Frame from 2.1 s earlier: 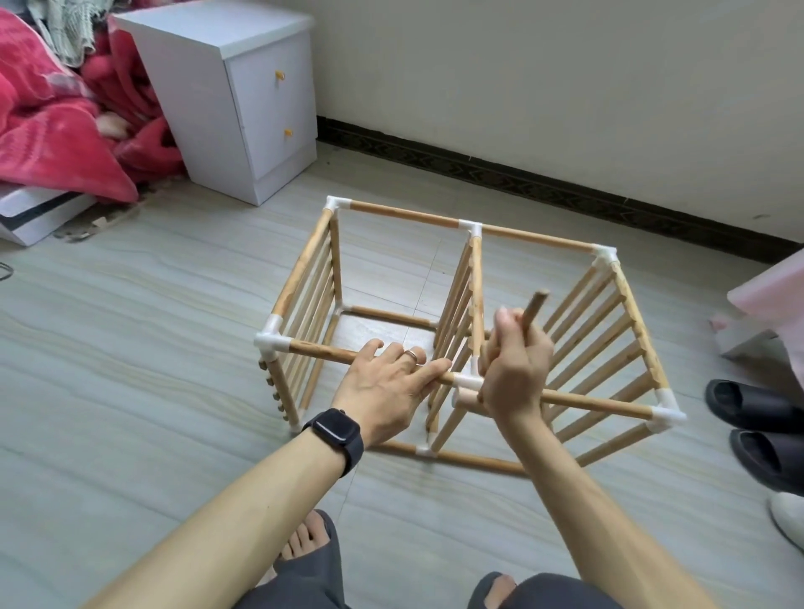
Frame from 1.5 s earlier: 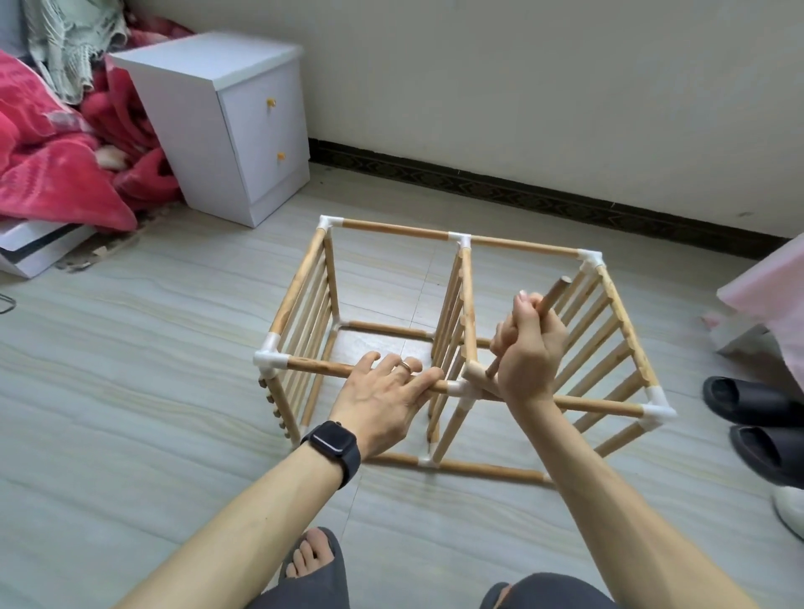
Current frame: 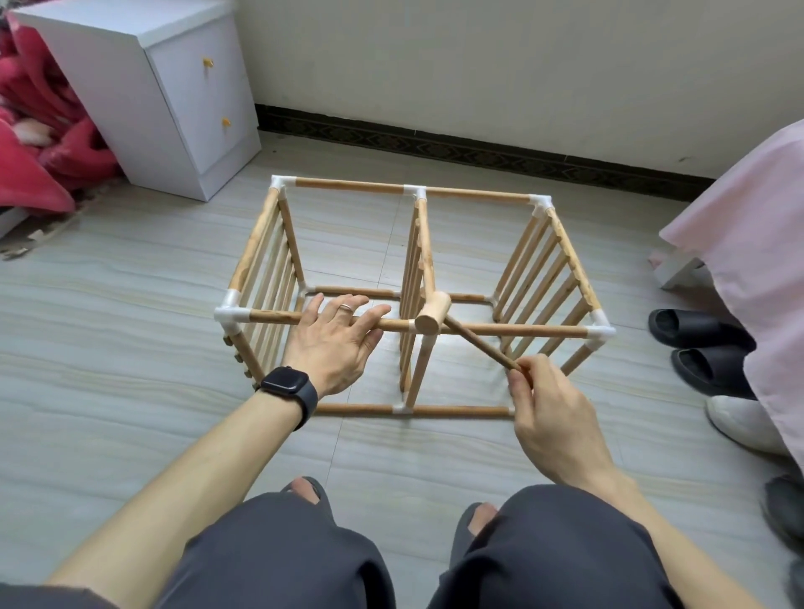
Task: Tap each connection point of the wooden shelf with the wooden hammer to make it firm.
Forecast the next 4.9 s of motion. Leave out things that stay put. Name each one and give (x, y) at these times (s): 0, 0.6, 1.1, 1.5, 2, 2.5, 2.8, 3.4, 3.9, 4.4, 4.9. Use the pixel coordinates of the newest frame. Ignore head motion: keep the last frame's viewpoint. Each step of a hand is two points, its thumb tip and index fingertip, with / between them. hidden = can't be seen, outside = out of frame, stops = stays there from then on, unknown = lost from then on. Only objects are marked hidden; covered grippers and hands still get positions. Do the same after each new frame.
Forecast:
wooden slatted shelf: (416, 299) (416, 298) (416, 299) (418, 296) (417, 278) (447, 271) (441, 274) (416, 254) (416, 260) stops
small wooden mallet: (467, 335) (541, 265) (514, 287) (460, 276) (407, 259) (458, 250) (449, 261) (542, 339) (555, 353) (590, 286) (545, 347)
left hand: (378, 327)/(385, 300) (377, 328)/(383, 304) (378, 328)/(385, 301) (353, 314)/(362, 290) (269, 302)/(284, 310) (367, 341)/(351, 314) (391, 362)/(345, 336) (481, 318)/(456, 311) (434, 337)/(432, 295) stops
right hand: (513, 372)/(513, 384) (539, 333)/(527, 355) (520, 352)/(513, 371) (488, 317)/(482, 343) (431, 288)/(434, 304) (472, 281)/(462, 303) (460, 296)/(444, 317) (568, 384)/(558, 405) (580, 389)/(563, 417) (629, 322)/(615, 355) (568, 371)/(575, 400)

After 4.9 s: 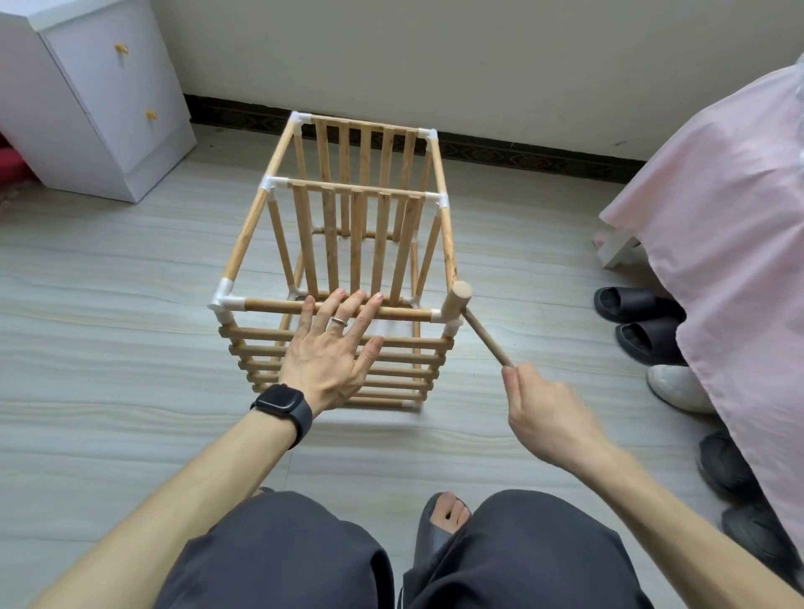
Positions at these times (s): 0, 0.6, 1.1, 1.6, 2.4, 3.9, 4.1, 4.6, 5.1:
wooden slatted shelf: (352, 257) (350, 257) (348, 254) (344, 252) (346, 249) (393, 263) stops
small wooden mallet: (485, 335) (492, 334) (543, 308) (464, 276) (488, 278) (405, 267) (397, 350) (398, 350) (419, 264)
left hand: (375, 335)/(374, 290) (377, 340)/(373, 290) (377, 343)/(372, 291) (382, 344)/(371, 288) (258, 287)/(225, 243) (332, 348)/(356, 283) (327, 349)/(355, 283) (313, 349)/(357, 282) (311, 349)/(356, 281)
right hand: (507, 358)/(516, 385) (515, 362)/(515, 389) (544, 221)/(529, 242) (482, 199)/(471, 248) (552, 247)/(517, 266) (450, 311)/(445, 336) (427, 374)/(442, 395) (428, 369)/(446, 390) (450, 314)/(447, 304)

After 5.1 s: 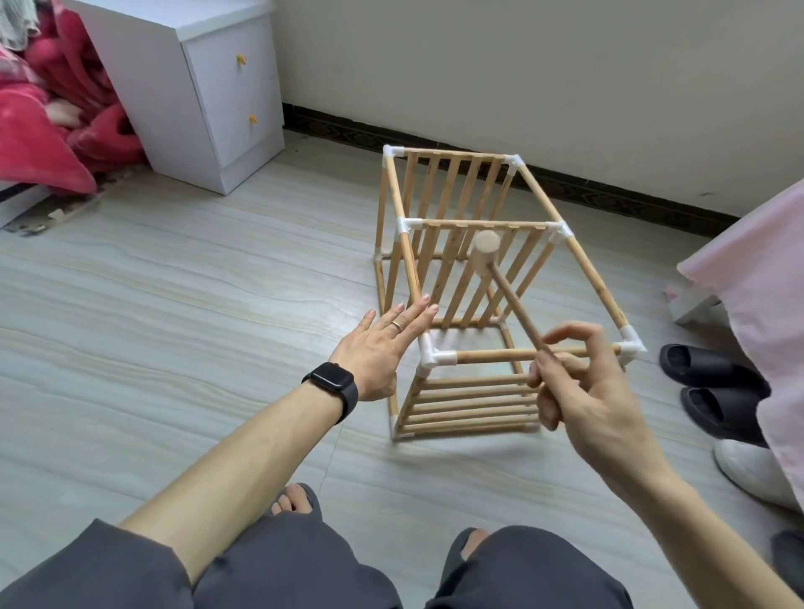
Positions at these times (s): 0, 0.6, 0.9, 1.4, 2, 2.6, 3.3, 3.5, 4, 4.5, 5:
wooden slatted shelf: (466, 286) (456, 282) (452, 278) (464, 281) (480, 275) (488, 285) (458, 263) (443, 281) (465, 316) (482, 340) (472, 328)
small wooden mallet: (514, 299) (478, 321) (453, 280) (454, 311) (573, 458) (628, 456) (674, 406) (691, 388) (735, 460) (667, 488) (552, 352)
left hand: (377, 359)/(433, 302) (381, 360)/(431, 302) (390, 361)/(430, 303) (385, 363)/(434, 302) (442, 325)/(437, 323) (481, 361)/(459, 360) (460, 321)/(430, 326) (416, 248)/(417, 214) (419, 319)/(382, 330) (450, 358)/(399, 360) (436, 342)/(434, 308)
right hand: (538, 354)/(538, 343) (545, 216)/(510, 255) (487, 192)/(484, 241) (469, 242)/(466, 287) (614, 362)/(609, 385) (613, 345)/(602, 360) (564, 293)/(579, 315) (571, 311)/(588, 322) (617, 401)/(624, 401) (688, 390)/(649, 387) (619, 380)/(573, 367)

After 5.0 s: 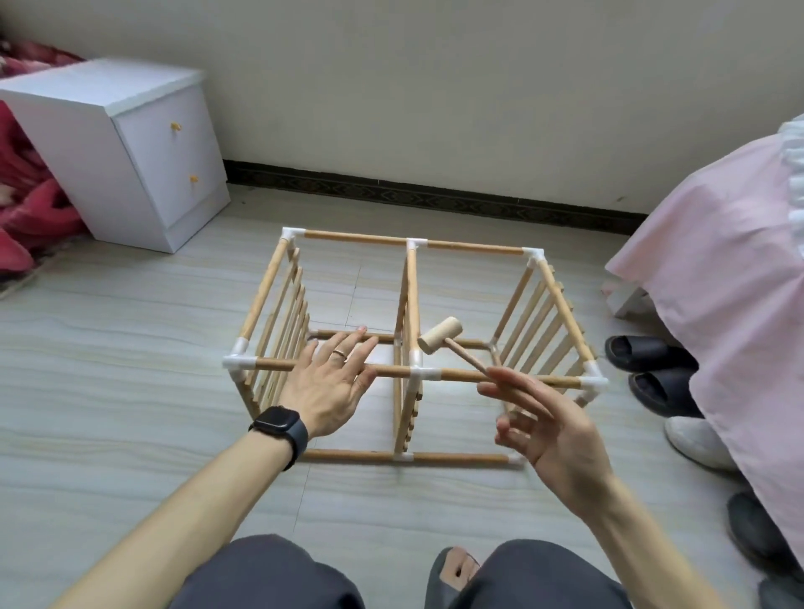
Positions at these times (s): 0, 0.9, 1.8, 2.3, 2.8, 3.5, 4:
wooden slatted shelf: (410, 349) (402, 347) (399, 351) (401, 352) (398, 349) (404, 330) (408, 338)
small wooden mallet: (470, 360) (453, 373) (528, 297) (455, 394) (458, 388) (639, 362) (631, 329)
left hand: (375, 368)/(374, 336) (367, 371)/(368, 332) (368, 374)/(370, 336) (364, 380)/(370, 340) (326, 394)/(355, 346) (504, 359)/(494, 356) (502, 360)/(496, 350)
right hand: (526, 376)/(490, 371) (485, 410)/(483, 426) (539, 358)/(537, 380) (475, 421)/(495, 429) (480, 425)/(489, 442) (678, 290)/(660, 312) (675, 260)/(676, 308)

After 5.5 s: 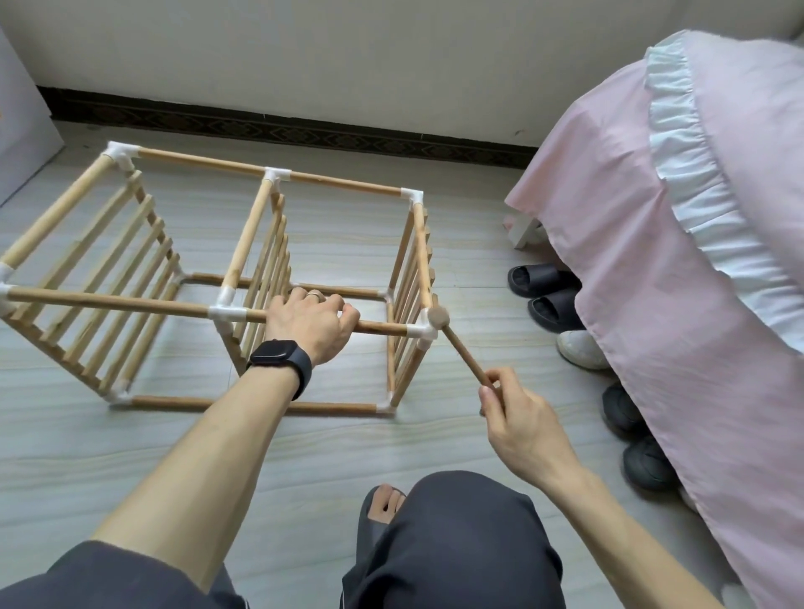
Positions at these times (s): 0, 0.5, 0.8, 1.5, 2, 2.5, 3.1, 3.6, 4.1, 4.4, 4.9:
wooden slatted shelf: (260, 286) (258, 285) (257, 286) (257, 289) (263, 285) (258, 273) (288, 283) (273, 277) (263, 271) (271, 276) (256, 267)
small wooden mallet: (464, 352) (462, 346) (454, 338) (476, 329) (417, 258) (340, 279) (265, 251) (222, 318) (136, 350) (222, 331) (431, 342)
left hand: (341, 305)/(334, 316) (342, 305)/(334, 316) (343, 306)/(334, 319) (343, 307)/(334, 323) (301, 331)/(298, 344) (226, 299)/(176, 264) (204, 299)/(185, 264) (191, 305)/(192, 271) (191, 306)/(191, 269) (170, 298)/(178, 265) (336, 326)/(333, 300)
right hand: (484, 388)/(482, 390) (488, 361)/(484, 400) (474, 360)/(470, 401) (486, 365)/(481, 415) (435, 290)/(421, 320) (360, 309)/(362, 333) (307, 297)/(305, 277) (213, 211)/(224, 259) (132, 273)/(127, 311) (245, 250)/(244, 295) (473, 376)/(430, 346)

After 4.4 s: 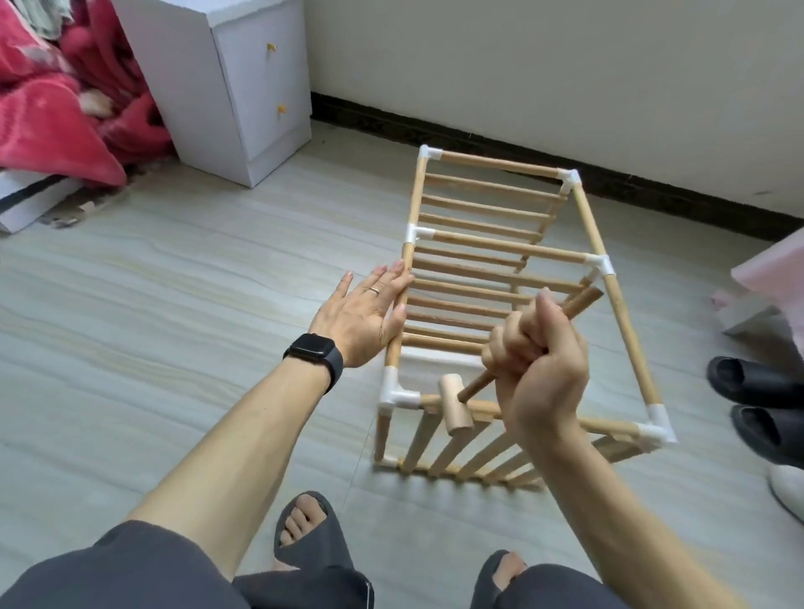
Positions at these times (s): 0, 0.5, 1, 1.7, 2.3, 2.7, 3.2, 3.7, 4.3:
small wooden mallet: (490, 373) (718, 467) (671, 472) (650, 476) (665, 463) (693, 448) (746, 423) (722, 393) (692, 405)
left hand: (400, 303)/(411, 273) (552, 383)/(545, 350) (544, 386)/(525, 356) (536, 387)/(519, 366) (537, 391)/(516, 377) (537, 390)/(513, 385) (541, 390)/(515, 385) (534, 390)/(517, 376) (515, 383)/(521, 366)
right hand: (533, 297)/(529, 347) (802, 550)/(702, 466) (715, 523)/(685, 516) (702, 521)/(704, 566) (729, 529)/(709, 565) (742, 502)/(743, 503) outside/(801, 377) outside/(785, 368) (775, 370)/(728, 386)

